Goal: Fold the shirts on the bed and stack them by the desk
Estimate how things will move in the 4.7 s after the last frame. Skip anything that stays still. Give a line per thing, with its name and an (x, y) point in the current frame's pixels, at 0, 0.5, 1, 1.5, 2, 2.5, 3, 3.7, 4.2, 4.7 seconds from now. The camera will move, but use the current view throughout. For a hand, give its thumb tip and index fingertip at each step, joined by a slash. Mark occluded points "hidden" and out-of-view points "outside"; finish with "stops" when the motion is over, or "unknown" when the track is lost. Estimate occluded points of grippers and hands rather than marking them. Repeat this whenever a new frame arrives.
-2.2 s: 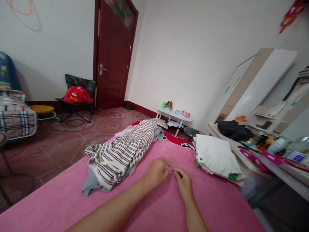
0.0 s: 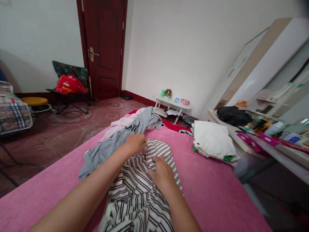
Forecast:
striped shirt: (142, 187) (156, 187) (156, 189) (159, 187) (157, 191) (174, 193) (192, 158) (174, 169) (164, 165) (163, 169)
left hand: (145, 144)/(144, 146) (157, 161)/(155, 148) (155, 158)/(162, 157) (157, 157)/(162, 152) (161, 162)/(169, 162) (185, 163)/(192, 160) (176, 175)/(174, 160) (157, 127)/(154, 123) (153, 125)/(151, 119) (150, 126)/(146, 117)
right hand: (151, 168)/(153, 161) (195, 156)/(194, 155) (182, 157)/(186, 147) (224, 162)/(232, 163) (166, 166)/(167, 143) (192, 150)/(190, 151) (272, 156)/(272, 159) (270, 153)/(277, 145) (180, 167)/(182, 168) (176, 169)/(176, 170)

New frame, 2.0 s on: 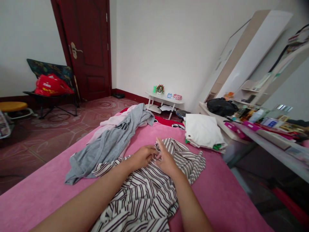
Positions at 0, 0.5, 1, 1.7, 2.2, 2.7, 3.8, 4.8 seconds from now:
striped shirt: (150, 186) (162, 185) (180, 150) (157, 162) (152, 160) (152, 163) (159, 166) (170, 154)
left hand: (153, 157)/(161, 156) (174, 155)/(181, 152) (168, 167)/(166, 154) (145, 123)/(142, 119) (141, 121)/(138, 114) (138, 122)/(134, 114) (137, 143)/(139, 137) (159, 161)/(159, 150)
right hand: (158, 161)/(158, 138) (182, 142)/(180, 143) (250, 140)/(250, 142) (247, 137)/(254, 129) (173, 160)/(175, 161) (168, 162)/(168, 163) unknown

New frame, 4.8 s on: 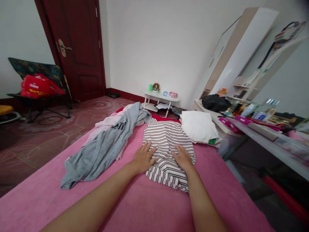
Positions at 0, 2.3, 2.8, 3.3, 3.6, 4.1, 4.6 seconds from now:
striped shirt: (168, 151) (160, 183) (163, 181) (158, 180) (153, 178) (161, 187) (158, 192)
left hand: (157, 159)/(157, 148) (164, 185)/(165, 167) (164, 184)/(166, 166) unknown

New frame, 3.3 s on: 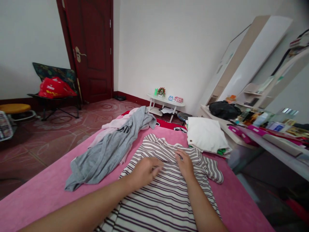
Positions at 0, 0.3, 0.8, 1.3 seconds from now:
striped shirt: (162, 190) (156, 187) (165, 199) (162, 203)
right hand: (176, 154)/(174, 152) (178, 153)/(175, 153) (194, 152)/(190, 151) (191, 152)/(187, 152)

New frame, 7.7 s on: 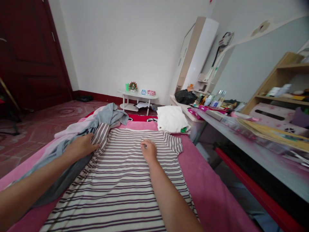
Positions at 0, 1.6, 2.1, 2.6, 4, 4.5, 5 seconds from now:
striped shirt: (128, 180) (137, 183) (141, 174) (139, 171) (130, 186) (133, 185) (137, 184)
left hand: (100, 143)/(93, 138) outside (122, 159)/(125, 151) (122, 160)/(125, 154) (91, 200)/(102, 203) unknown
right hand: (142, 144)/(140, 144) (143, 137)/(145, 134) (139, 141)/(144, 132) (119, 139)/(124, 135) outside/(158, 211) unknown

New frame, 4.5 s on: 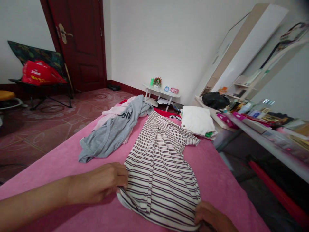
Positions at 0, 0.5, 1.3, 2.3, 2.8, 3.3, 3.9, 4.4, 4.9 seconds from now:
striped shirt: (162, 167) (164, 167) (164, 158) (158, 177) (149, 171) (150, 160) (155, 154) (157, 148) (157, 148)

